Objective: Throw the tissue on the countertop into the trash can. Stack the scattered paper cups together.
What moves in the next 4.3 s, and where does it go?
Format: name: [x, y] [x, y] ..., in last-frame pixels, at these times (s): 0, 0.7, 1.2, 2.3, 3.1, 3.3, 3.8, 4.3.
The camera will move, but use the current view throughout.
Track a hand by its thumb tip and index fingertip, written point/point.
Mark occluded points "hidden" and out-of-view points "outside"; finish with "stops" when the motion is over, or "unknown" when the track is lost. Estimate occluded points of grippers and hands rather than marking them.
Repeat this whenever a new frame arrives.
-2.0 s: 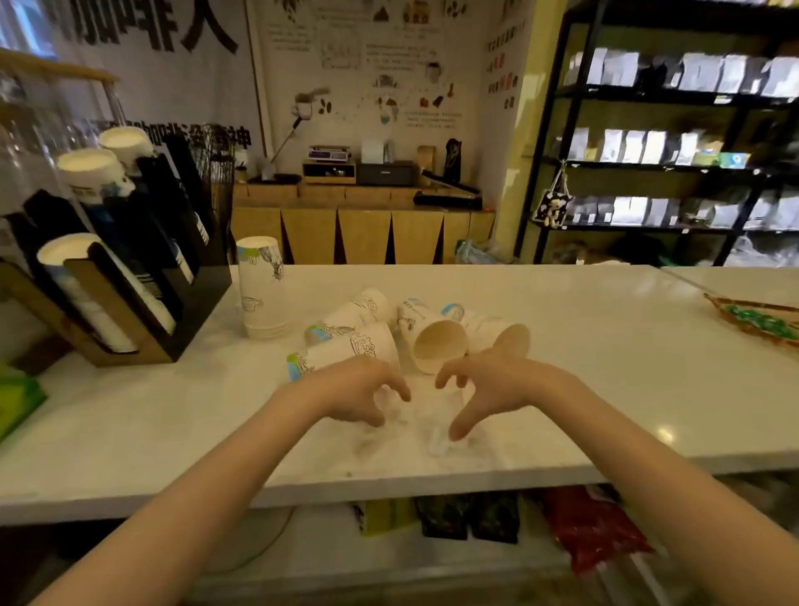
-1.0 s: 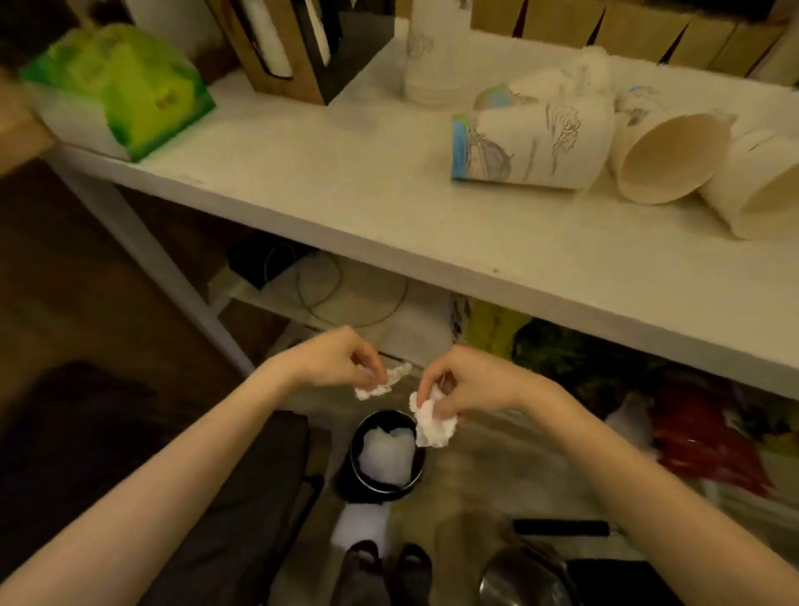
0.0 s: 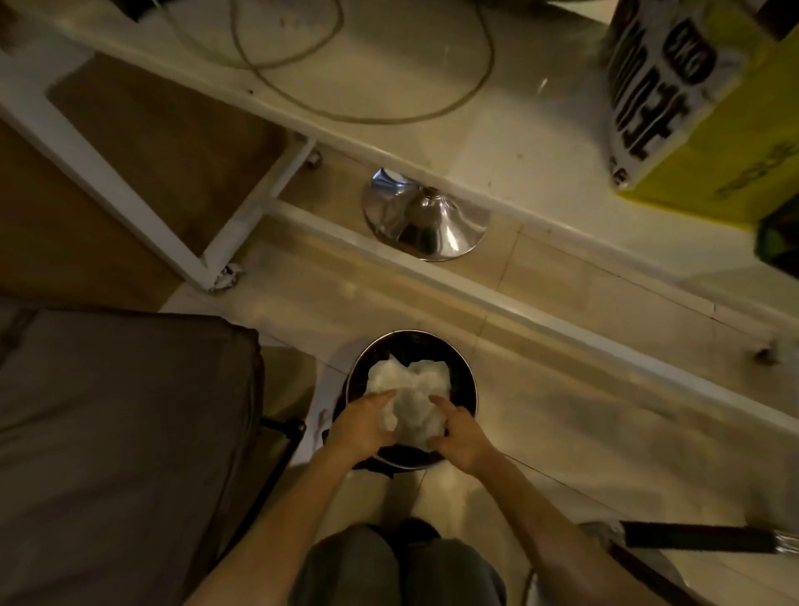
left hand: [399, 430]/[395, 387] [582, 356]/[526, 187] unknown
right hand: [427, 437]/[431, 397] [590, 350]/[562, 232] unknown

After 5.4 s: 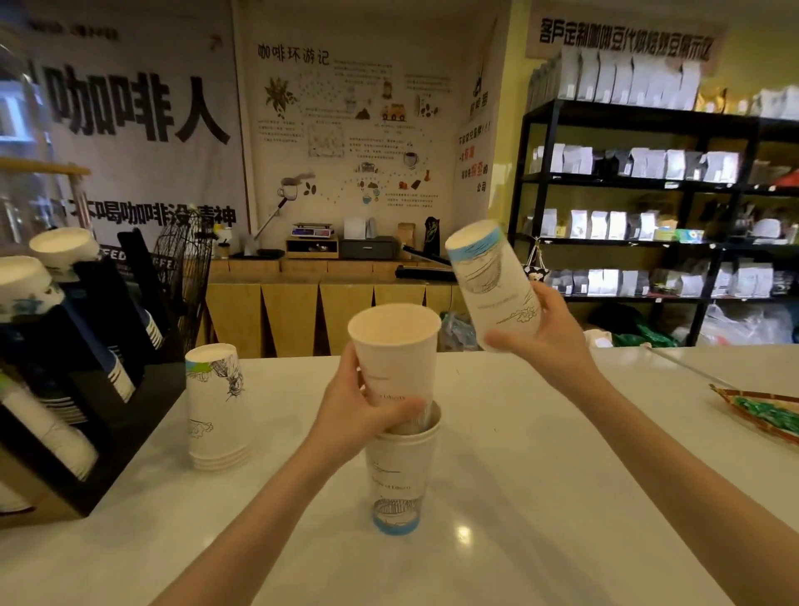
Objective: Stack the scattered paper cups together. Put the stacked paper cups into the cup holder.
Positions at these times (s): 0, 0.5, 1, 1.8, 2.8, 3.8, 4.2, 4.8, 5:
white paper cup with blue base: [399, 477] [399, 477] [404, 481] [406, 481] [267, 302] [209, 377] [214, 379] [161, 319] [62, 241]
white paper cup with blue base: [397, 362] [402, 400] hidden hidden hidden hidden hidden hidden hidden
white paper cup with blue base: [494, 285] [425, 327] [405, 387] hidden hidden hidden hidden hidden hidden
stack of printed paper cups: [217, 406] [217, 406] [217, 406] [217, 406] [217, 406] [207, 447] [206, 450] [153, 409] [45, 357]
left hand: [426, 402]/[385, 331] [421, 420]/[387, 355] [426, 437]/[394, 362] [429, 457]/[408, 386] [239, 362]/[201, 305] [221, 427]/[197, 406] [215, 428]/[194, 406] [144, 333]/[162, 336] [16, 266]/[64, 255]
right hand: [485, 336]/[515, 284] [460, 335]/[418, 293] [431, 438]/[362, 404] [401, 525]/[401, 426] [274, 293]/[300, 251] [186, 365]/[223, 319] [246, 372]/[253, 409] [207, 309]/[201, 353] [133, 240]/[132, 291]

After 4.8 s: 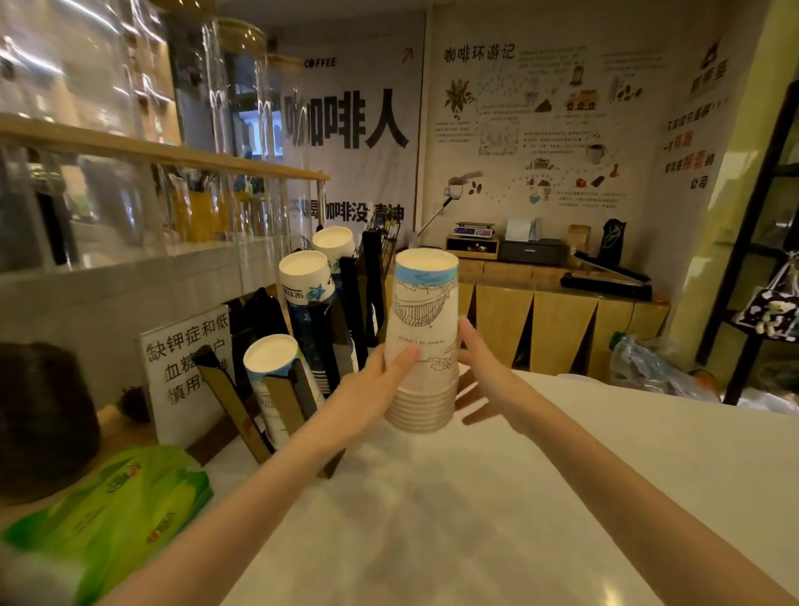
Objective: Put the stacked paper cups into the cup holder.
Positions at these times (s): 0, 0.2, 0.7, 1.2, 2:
white paper cup with blue base: [422, 322] [382, 247] [251, 241] [264, 302] [261, 340]
stack of printed paper cups: [419, 412] [370, 356] [230, 351] [234, 405] [241, 413]
left hand: [422, 338]/[411, 336] [362, 270]/[367, 257] [218, 267]/[251, 267] [248, 329]/[267, 328] [273, 353]/[248, 297]
right hand: [459, 317]/[432, 356] [423, 247]/[396, 291] [279, 259]/[280, 270] [289, 320]/[298, 326] [318, 369]/[310, 377]

